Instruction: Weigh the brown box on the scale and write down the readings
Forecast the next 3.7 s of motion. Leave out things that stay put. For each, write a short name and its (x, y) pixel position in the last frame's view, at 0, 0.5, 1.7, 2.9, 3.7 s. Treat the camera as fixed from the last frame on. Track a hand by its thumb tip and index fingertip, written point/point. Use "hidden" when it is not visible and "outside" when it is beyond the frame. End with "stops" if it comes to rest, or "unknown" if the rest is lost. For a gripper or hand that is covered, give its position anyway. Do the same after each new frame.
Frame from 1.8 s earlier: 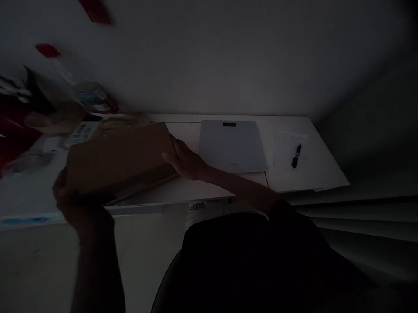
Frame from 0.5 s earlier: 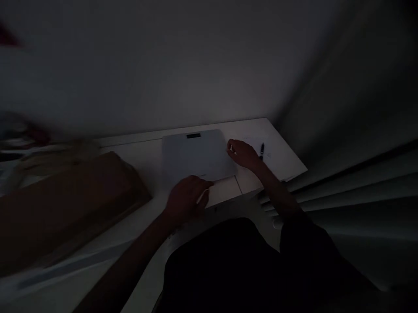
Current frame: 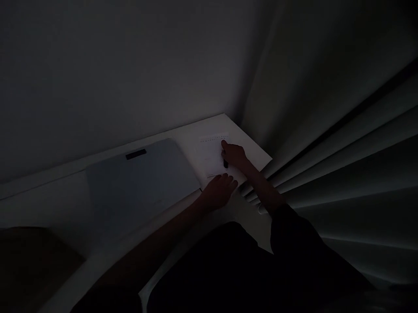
black pen: (225, 155) (230, 129) (237, 129) (237, 135) (224, 147)
left hand: (228, 189)/(233, 186) (225, 189)/(232, 182) (233, 180)/(235, 171) (233, 180)/(235, 171) (232, 187)/(234, 176)
right hand: (222, 151)/(222, 145) (223, 132)/(226, 131) (225, 131)/(228, 137) (225, 130)/(228, 134) (225, 141)/(217, 139)

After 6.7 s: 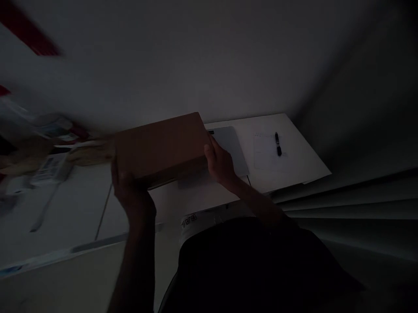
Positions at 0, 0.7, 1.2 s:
brown cardboard box: (162, 150) (205, 144) (205, 145)
left hand: (131, 171)/(115, 152) (180, 155)/(171, 143) (180, 155)/(171, 143)
right hand: (205, 145)/(204, 130) (241, 143)/(237, 134) (240, 144)/(237, 135)

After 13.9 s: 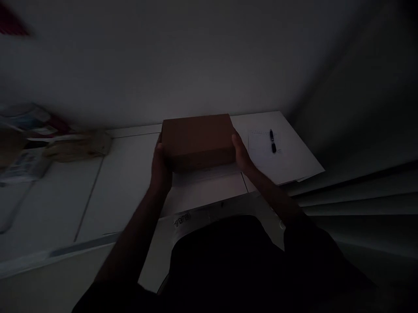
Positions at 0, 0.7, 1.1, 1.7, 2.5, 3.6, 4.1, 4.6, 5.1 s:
brown cardboard box: (199, 141) (133, 148) (51, 184) (57, 189) (222, 137) stops
black pen: (272, 142) (272, 142) (272, 142) (272, 142) (272, 142) (291, 128) stops
right hand: (234, 134)/(225, 124) (188, 130)/(184, 118) (130, 149)/(131, 136) (133, 158)/(136, 146) (232, 146)/(235, 154) (282, 123)/(286, 125) (280, 126)/(282, 133) stops

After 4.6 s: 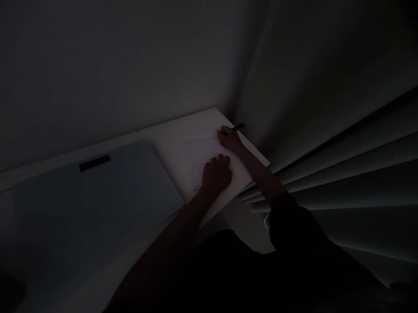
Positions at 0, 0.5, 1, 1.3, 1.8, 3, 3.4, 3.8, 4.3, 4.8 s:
brown cardboard box: (9, 295) (9, 295) (9, 295) (9, 295) (9, 295) (9, 295) hidden hidden hidden outside
black pen: (233, 130) (233, 129) (232, 127) (236, 136) (220, 148) stops
left hand: (227, 169)/(226, 162) (227, 168)/(226, 161) (227, 168)/(226, 161) (227, 168)/(227, 160) (223, 196)/(230, 181) unknown
right hand: (217, 131)/(222, 137) (218, 130)/(222, 137) (219, 132)/(222, 137) (221, 126)/(224, 132) (220, 139)/(212, 139) (58, 200)/(58, 183) unknown

